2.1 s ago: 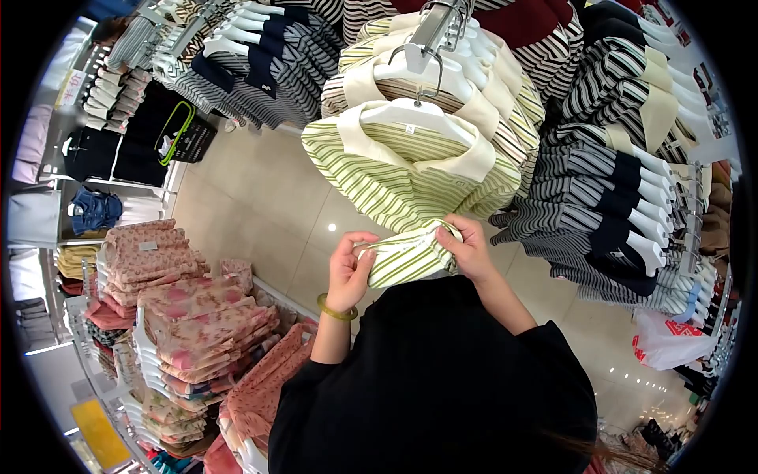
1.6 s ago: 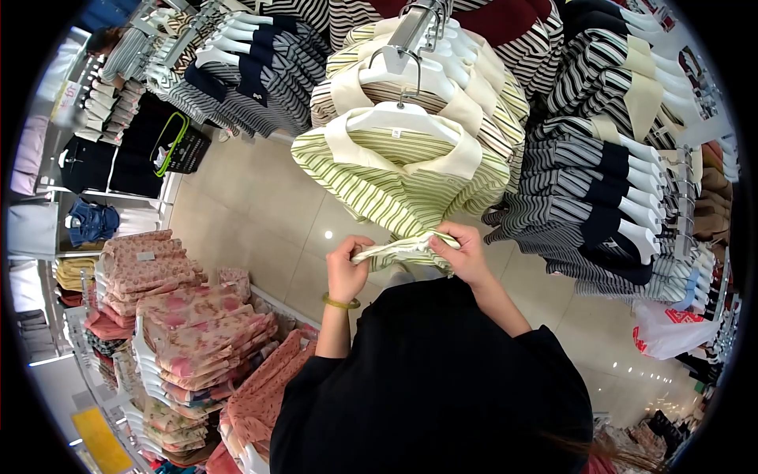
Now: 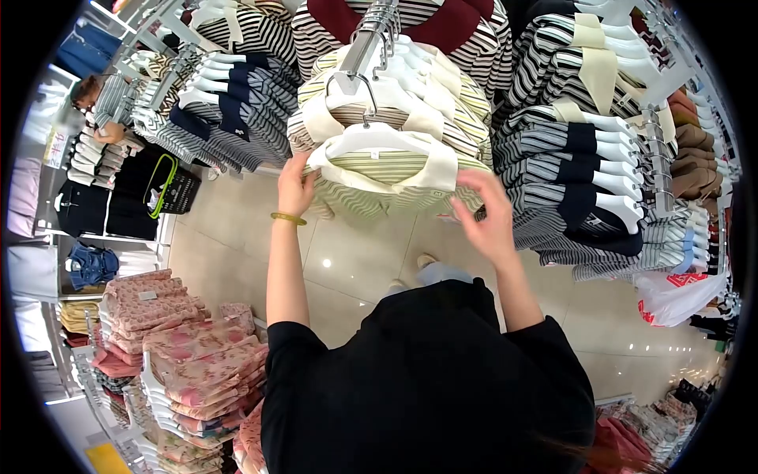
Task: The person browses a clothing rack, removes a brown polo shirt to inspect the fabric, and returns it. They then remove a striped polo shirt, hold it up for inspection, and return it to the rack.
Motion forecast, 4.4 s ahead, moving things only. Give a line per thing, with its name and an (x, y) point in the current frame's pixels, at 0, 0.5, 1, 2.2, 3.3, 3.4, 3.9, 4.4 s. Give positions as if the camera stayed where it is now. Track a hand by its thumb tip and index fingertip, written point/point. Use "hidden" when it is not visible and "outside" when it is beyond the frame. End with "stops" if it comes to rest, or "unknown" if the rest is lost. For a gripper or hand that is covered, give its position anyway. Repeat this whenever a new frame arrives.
green and white striped polo shirt on hanger: (388, 190) (386, 181) (402, 211) (396, 222) (384, 230) stops
left hand: (315, 171)/(314, 153) (316, 184)/(314, 170) (326, 207)/(324, 200) (363, 256)/(355, 239) (357, 304)/(355, 300) (356, 307)/(353, 302) (345, 308)/(346, 305) (346, 309)/(346, 305)
right hand: (453, 201)/(457, 182) (456, 173)/(462, 148) (478, 189)/(479, 182) (454, 243)/(457, 226) (443, 275)/(450, 255) (442, 281)/(448, 262) (444, 292)/(449, 281) (451, 290)/(449, 285)

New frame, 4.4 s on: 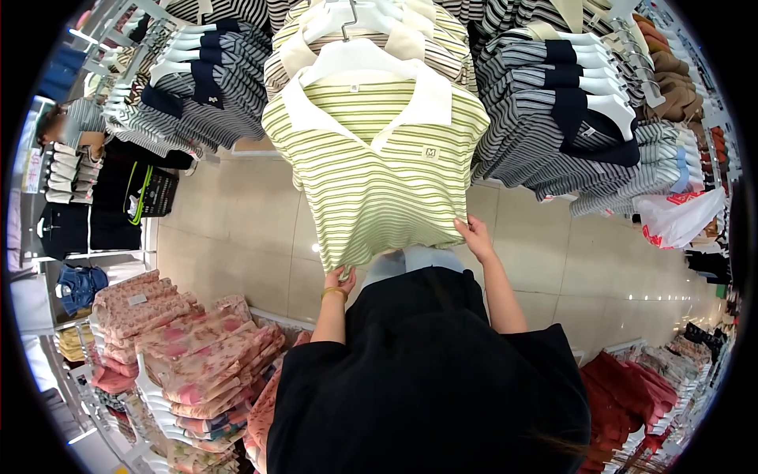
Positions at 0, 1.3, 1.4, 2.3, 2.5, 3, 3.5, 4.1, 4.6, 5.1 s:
left hand: (343, 267)/(343, 265) (328, 266)/(327, 261) (327, 267)/(327, 262) (347, 275)/(348, 272) (347, 272)/(346, 271) (360, 271)/(351, 271) (362, 268)/(354, 262) (361, 267)/(355, 262) (356, 267)/(354, 269) (357, 271)/(356, 275)

